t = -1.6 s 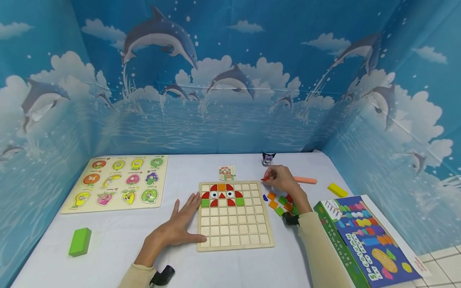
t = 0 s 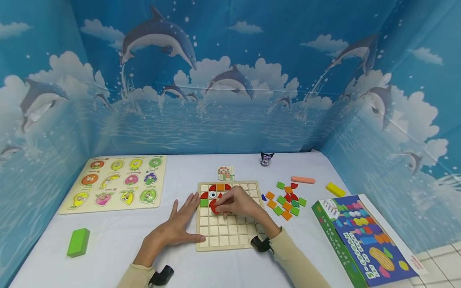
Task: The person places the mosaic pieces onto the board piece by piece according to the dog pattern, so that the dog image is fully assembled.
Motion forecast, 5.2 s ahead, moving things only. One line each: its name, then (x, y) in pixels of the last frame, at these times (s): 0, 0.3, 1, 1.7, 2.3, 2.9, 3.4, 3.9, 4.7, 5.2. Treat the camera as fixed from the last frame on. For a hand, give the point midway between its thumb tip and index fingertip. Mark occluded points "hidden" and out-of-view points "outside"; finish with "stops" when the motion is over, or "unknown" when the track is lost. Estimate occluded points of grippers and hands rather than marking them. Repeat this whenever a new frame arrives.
red quarter-circle mosaic piece: (213, 207) (207, 213) stops
red quarter-circle mosaic piece: (294, 197) (294, 197) (294, 197) (294, 197) (294, 197) (294, 197) hidden hidden hidden (278, 195)
orange square mosaic piece: (288, 190) (288, 190) (288, 190) (288, 190) (288, 190) (288, 190) hidden hidden (275, 186) (274, 189)
right hand: (222, 209) (215, 212) (213, 211) (211, 203) (210, 204) (235, 196) (272, 193) (288, 190) (279, 188) (283, 196)

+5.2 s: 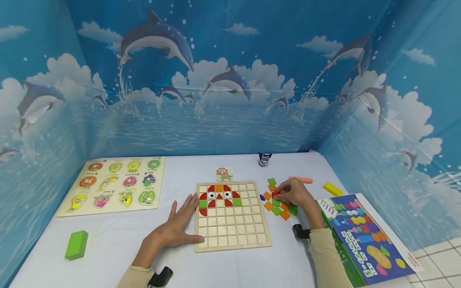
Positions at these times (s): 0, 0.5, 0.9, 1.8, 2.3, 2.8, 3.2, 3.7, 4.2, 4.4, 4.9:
red quarter-circle mosaic piece: (276, 194) (272, 194) (272, 194) (242, 199) (221, 212) (214, 213) (214, 213) (214, 213) (218, 211) (216, 212) (212, 216)
right hand: (282, 196) (280, 197) (279, 196) (250, 203) (228, 214) (220, 214) (221, 214) (218, 217) (224, 215) stops

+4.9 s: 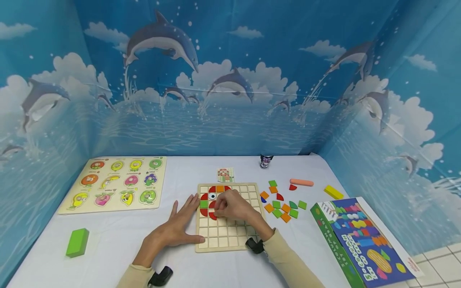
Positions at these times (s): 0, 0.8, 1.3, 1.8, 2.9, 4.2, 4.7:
orange square mosaic piece: (264, 195) (264, 195) (264, 195) (264, 195) (264, 194) (230, 209) (222, 212)
right hand: (222, 214) (222, 211) (222, 211) (240, 208) (272, 195) (239, 206) (229, 210)

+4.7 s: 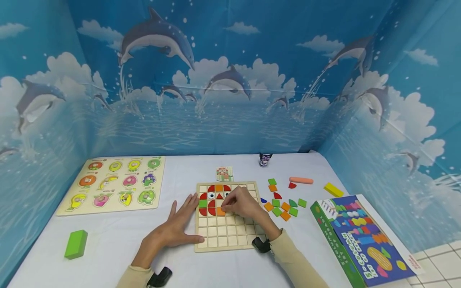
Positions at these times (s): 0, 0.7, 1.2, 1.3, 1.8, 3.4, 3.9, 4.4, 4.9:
red quarter-circle mosaic piece: (277, 196) (277, 196) (278, 194) (278, 194) (278, 193) (232, 211) stops
right hand: (228, 209) (229, 207) (272, 191) (278, 193) (284, 196) (240, 213) (239, 214) (237, 215) (238, 209)

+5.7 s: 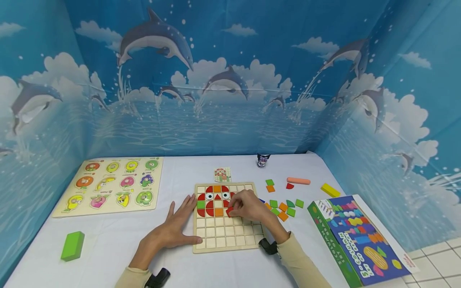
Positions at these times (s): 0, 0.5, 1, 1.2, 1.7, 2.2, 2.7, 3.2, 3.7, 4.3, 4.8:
right hand: (236, 212) (236, 212) (235, 211) (237, 210) (236, 209) (244, 202) (277, 195) (284, 192) (296, 184) (294, 186) (288, 188)

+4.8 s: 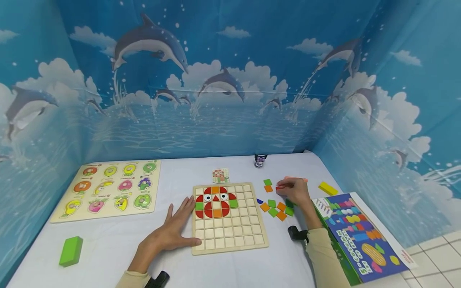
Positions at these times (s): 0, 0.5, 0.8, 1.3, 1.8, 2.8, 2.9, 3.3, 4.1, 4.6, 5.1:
red quarter-circle mosaic piece: (281, 187) (277, 191) (276, 190) (252, 202) (243, 209) (241, 211) (242, 213) (244, 216) (245, 219) (237, 214) (239, 211)
right hand: (285, 187) (283, 192) (281, 191) (257, 198) (247, 210) (249, 206) (250, 208) (252, 214) (249, 219) (245, 211) (249, 209)

